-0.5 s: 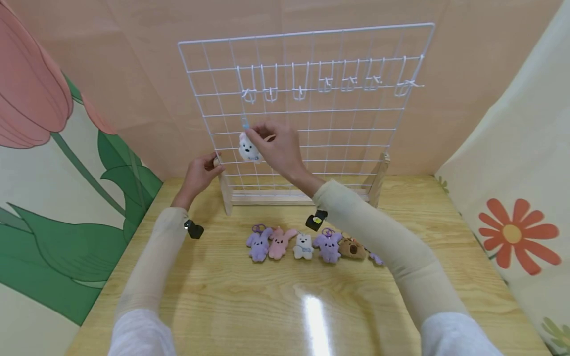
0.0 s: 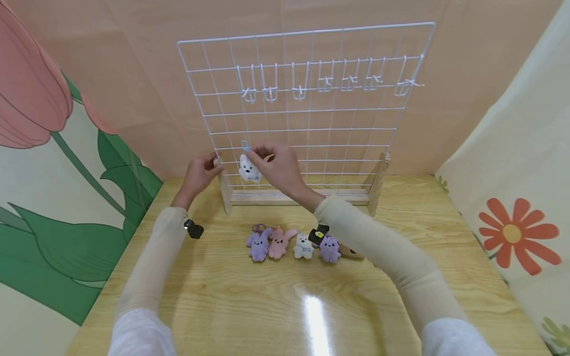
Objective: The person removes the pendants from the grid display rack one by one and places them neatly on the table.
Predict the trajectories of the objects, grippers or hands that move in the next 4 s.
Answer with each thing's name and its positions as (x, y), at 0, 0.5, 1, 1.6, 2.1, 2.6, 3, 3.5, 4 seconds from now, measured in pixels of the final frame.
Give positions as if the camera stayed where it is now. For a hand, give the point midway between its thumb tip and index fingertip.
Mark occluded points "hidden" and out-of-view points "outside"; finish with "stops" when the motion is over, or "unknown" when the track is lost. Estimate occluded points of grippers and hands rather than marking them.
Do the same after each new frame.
white plush dog pendant with blue clip: (248, 168) (247, 187) (243, 206) (240, 222) (235, 238) (233, 248) stops
right hand: (258, 154) (256, 174) (253, 193) (248, 210) (244, 226) (241, 237) (245, 235) stops

